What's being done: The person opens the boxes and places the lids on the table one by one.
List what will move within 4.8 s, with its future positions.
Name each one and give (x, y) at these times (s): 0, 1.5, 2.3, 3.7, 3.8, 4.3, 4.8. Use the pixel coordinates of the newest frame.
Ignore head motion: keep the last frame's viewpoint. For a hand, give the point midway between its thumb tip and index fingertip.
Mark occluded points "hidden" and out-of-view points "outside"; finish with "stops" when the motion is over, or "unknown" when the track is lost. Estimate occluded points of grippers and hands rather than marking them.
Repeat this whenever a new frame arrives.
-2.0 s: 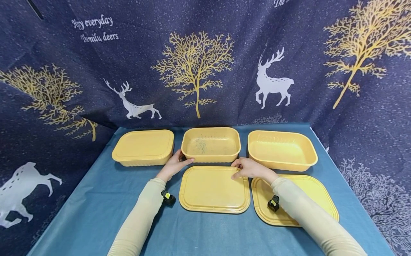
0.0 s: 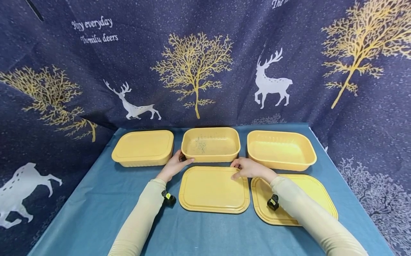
left hand: (189, 154) (167, 140) (120, 140) (109, 153) (110, 154) (111, 154) (111, 157)
right hand: (230, 174) (218, 152) (184, 138) (167, 147) stops

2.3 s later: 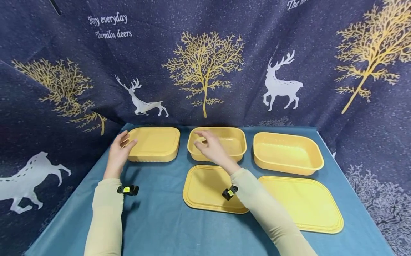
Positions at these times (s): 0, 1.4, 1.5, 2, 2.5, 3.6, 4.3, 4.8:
left hand: (129, 135) (117, 148) (118, 148) (119, 148) (119, 151) (120, 155) (129, 161) (128, 160)
right hand: (192, 136) (174, 144) (174, 145) (173, 146) (174, 146) (175, 147) (174, 147) (169, 145)

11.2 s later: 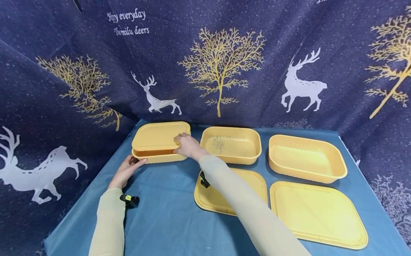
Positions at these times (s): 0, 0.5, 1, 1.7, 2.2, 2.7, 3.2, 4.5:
yellow plastic lid: (161, 136) (160, 136) (159, 135) (160, 133) (160, 131) (161, 129) (163, 126) (163, 116)
right hand: (173, 145) (174, 145) (172, 141) (174, 138) (175, 134) (178, 129) (180, 125) (186, 115)

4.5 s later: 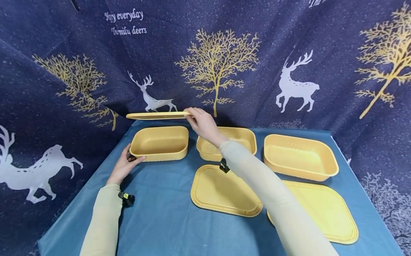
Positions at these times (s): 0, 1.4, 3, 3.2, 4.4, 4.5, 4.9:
yellow plastic lid: (161, 115) (154, 122) (161, 163) (162, 169) (160, 181) stops
yellow plastic box: (159, 144) (162, 140) (164, 135) (163, 138) stops
right hand: (183, 114) (181, 118) (180, 147) (179, 152) (182, 166) stops

